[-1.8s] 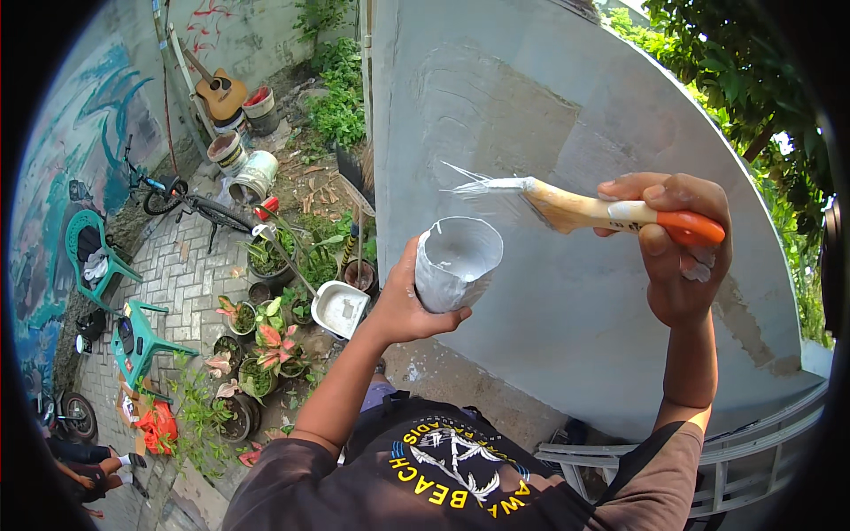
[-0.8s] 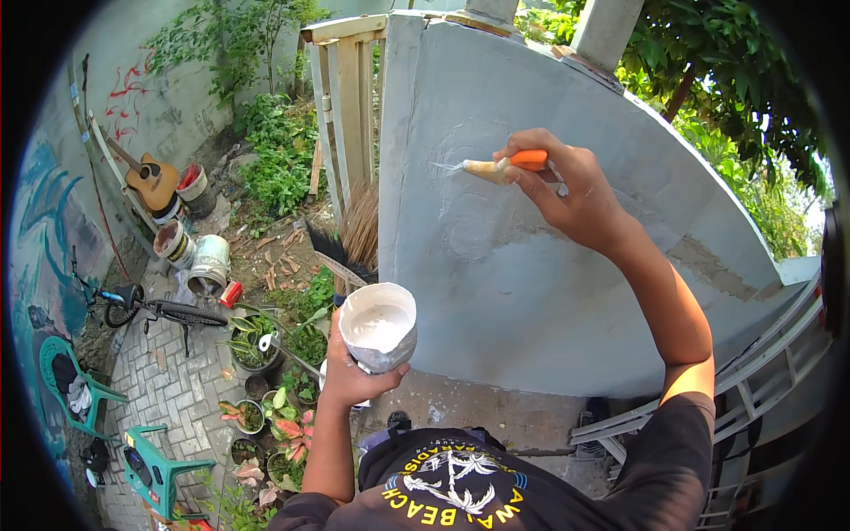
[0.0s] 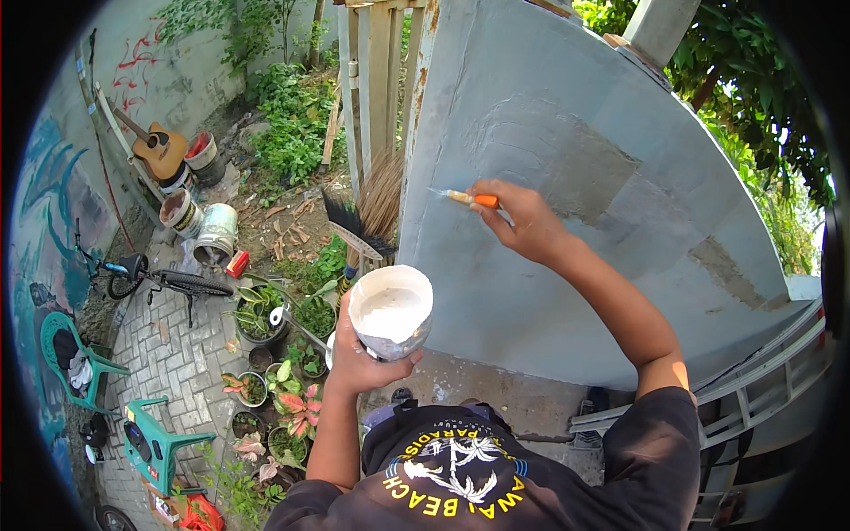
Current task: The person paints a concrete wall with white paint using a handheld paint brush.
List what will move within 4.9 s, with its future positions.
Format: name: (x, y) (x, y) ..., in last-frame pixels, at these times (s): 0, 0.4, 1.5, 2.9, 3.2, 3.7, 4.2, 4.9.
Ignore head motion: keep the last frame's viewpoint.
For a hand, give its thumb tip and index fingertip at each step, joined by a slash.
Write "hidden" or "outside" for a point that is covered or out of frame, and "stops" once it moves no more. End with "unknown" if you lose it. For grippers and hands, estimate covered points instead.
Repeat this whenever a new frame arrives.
paint brush with orange-tipped wooden handle: (465, 198) (518, 96) (445, 232) (428, 268) (502, 162) (520, 165) (453, 260) (596, 107)
plastic cup of white paint: (390, 312) (389, 310) (380, 321) (382, 326) (391, 316) (403, 308) (404, 308) (424, 292)
left hand: (414, 358)/(379, 285) (413, 356)/(376, 282) (408, 366)/(368, 296) (407, 372)/(369, 301) (415, 364)/(378, 289) (424, 358)/(387, 276) (424, 356)/(392, 276) (436, 342)/(412, 262)
right hand: (476, 212)/(473, 193) (524, 126)/(523, 110) (455, 245)/(445, 230) (435, 283)/(428, 274) (510, 174)/(507, 157) (517, 211)/(513, 201) (454, 291)/(445, 283) (595, 131)/(605, 113)

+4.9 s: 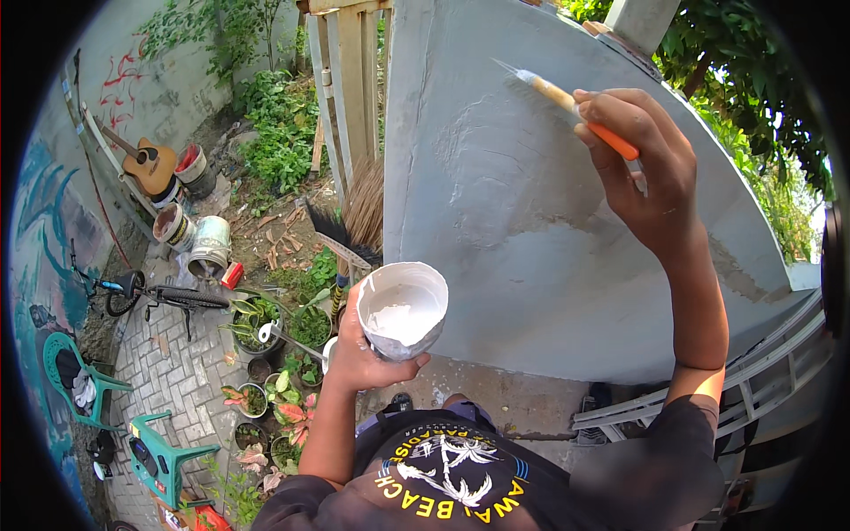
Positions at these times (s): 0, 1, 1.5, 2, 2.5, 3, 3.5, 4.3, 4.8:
paint brush with orange-tipped wooden handle: (571, 106) (517, 185) (517, 194) (491, 180) (528, 141) (469, 261) (570, 69) (440, 269) (566, 105)
plastic cup of white paint: (402, 309) (416, 298) (409, 298) (402, 298) (419, 290) (399, 302) (407, 297) (390, 315) (403, 311)
left hand: (418, 360)/(390, 279) (428, 348)/(405, 267) (422, 349)/(398, 268) (417, 346)/(391, 267) (427, 339)/(407, 256) (415, 348)/(391, 270) (421, 346)/(396, 267) (411, 364)/(380, 284) (419, 361)/(392, 280)
right hand: (572, 134)/(582, 113) (515, 240)/(511, 225) (518, 243)/(511, 228) (496, 234)/(486, 215) (532, 193)/(536, 184) (480, 287)/(471, 278) (580, 120)/(573, 86) (450, 298)/(441, 290) (581, 130)/(583, 111)

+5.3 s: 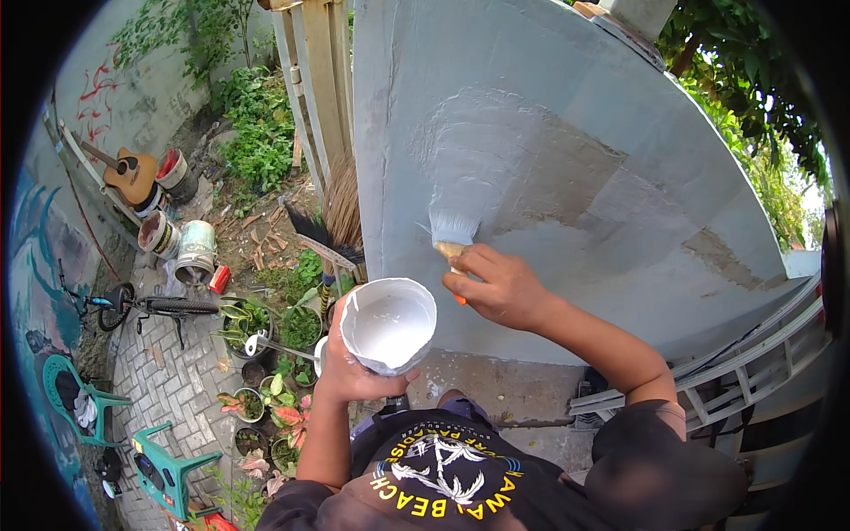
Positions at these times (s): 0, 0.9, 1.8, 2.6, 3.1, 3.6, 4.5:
paint brush with orange-tipped wooden handle: (453, 251) (608, 93) (447, 276) (624, 138) (473, 268) (539, 184) (486, 266)
plastic cup of white paint: (388, 325) (401, 321) (394, 331) (367, 319) (384, 319) (398, 323) (405, 322)
left hand: (408, 376)/(378, 291) (417, 373)/(389, 288) (413, 382)/(383, 299) (399, 370)/(367, 298) (409, 367)/(375, 290) (417, 372)/(386, 290) (419, 373)/(395, 292)
right hand: (459, 290)/(451, 283) (615, 134)/(630, 105) (457, 301)/(450, 291) (643, 162)/(663, 144) (478, 300)/(473, 289) (552, 207)/(554, 192) (493, 291)/(490, 281)

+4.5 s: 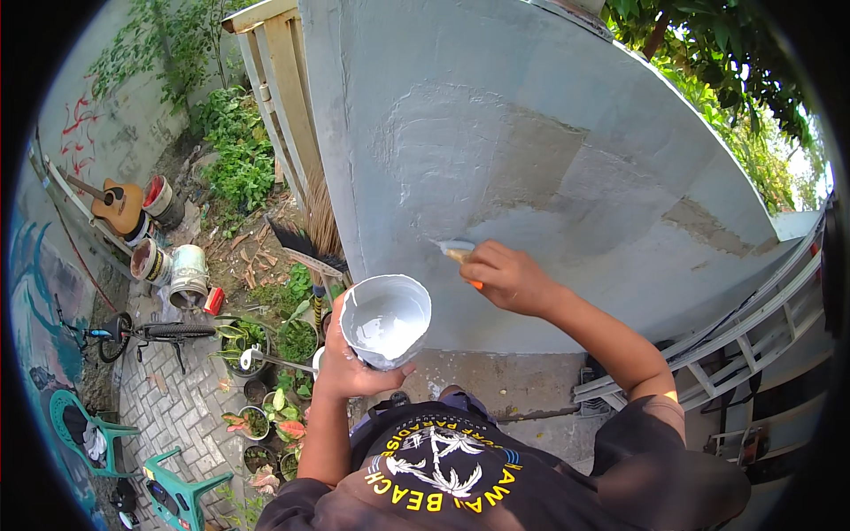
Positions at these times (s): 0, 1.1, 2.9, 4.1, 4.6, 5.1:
paint brush with orange-tipped wooden handle: (461, 258) (466, 265) (559, 142) (575, 81) (524, 109) (560, 3)
plastic cup of white paint: (385, 320) (381, 320) (382, 310) (377, 312) (388, 310) (385, 300)
left hand: (404, 370)/(373, 291) (402, 368)/(373, 289) (405, 360)/(376, 284) (399, 361)/(369, 286) (409, 359)/(380, 281) (406, 350)/(375, 272)
right hand: (471, 282)/(466, 273) (476, 290)/(468, 283) (552, 197)/(559, 189) (579, 144)/(580, 135) (539, 141)/(545, 112) (568, 50)/(578, 25)

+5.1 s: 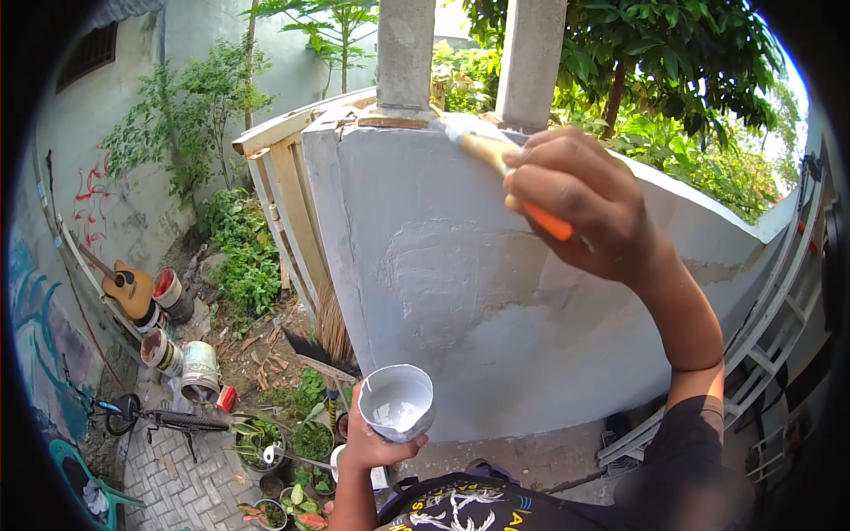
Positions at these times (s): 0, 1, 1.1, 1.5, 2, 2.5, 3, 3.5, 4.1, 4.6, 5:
paint brush with orange-tipped wooden handle: (502, 162) (440, 180) (425, 202) (397, 236) (408, 228) (450, 163) (413, 280) (432, 270) (452, 79) (484, 89) (532, 38)
plastic cup of white paint: (397, 402) (407, 414) (401, 418) (399, 416) (396, 413) (400, 409) (408, 412) (400, 419) (410, 419) stops
right hand: (513, 197)/(513, 186) (448, 246)/(439, 234) (432, 279)/(423, 267) (414, 297)/(412, 284) (436, 256)/(429, 248) (478, 186)/(483, 157) (429, 337)/(422, 324) (447, 318)/(442, 309) (428, 35)/(441, 25) (486, 76)/(486, 58) (552, 12)/outside

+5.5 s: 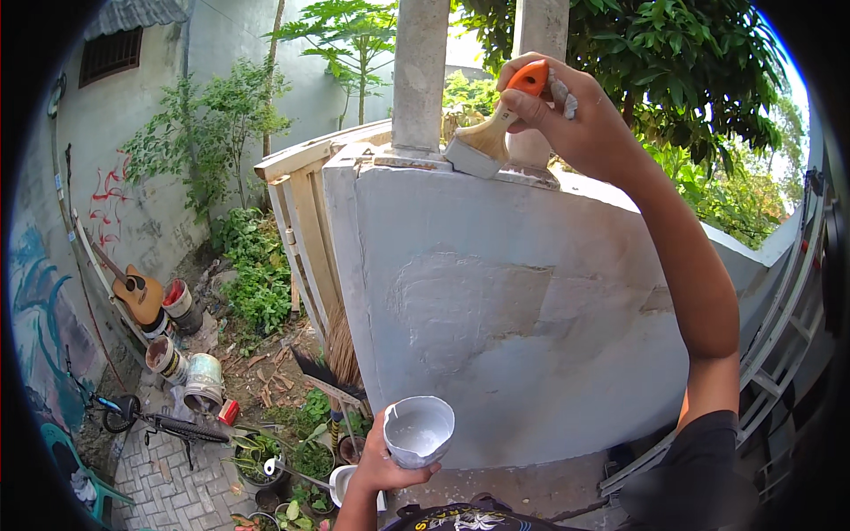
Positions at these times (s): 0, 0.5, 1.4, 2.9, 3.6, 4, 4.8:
paint brush with orange-tipped wooden handle: (491, 129) (471, 120) (458, 111) (484, 109) (492, 116) (492, 100) (449, 112)
plastic cup of white paint: (418, 431) (430, 433) (430, 407) (442, 406) (437, 409) (439, 407) (423, 411)
left hand: (436, 467)/(408, 406) (445, 470)/(421, 408) (452, 448)/(422, 383) (461, 449)/(432, 378) (456, 451)/(428, 381) (456, 449)/(427, 378) (442, 451)/(406, 382)
right hand: (503, 101)/(502, 98) (466, 102)/(471, 89) (456, 115)/(451, 106) (480, 114)/(482, 101) (492, 125)/(480, 110) (492, 95)/(477, 76) (462, 103)/(457, 88)

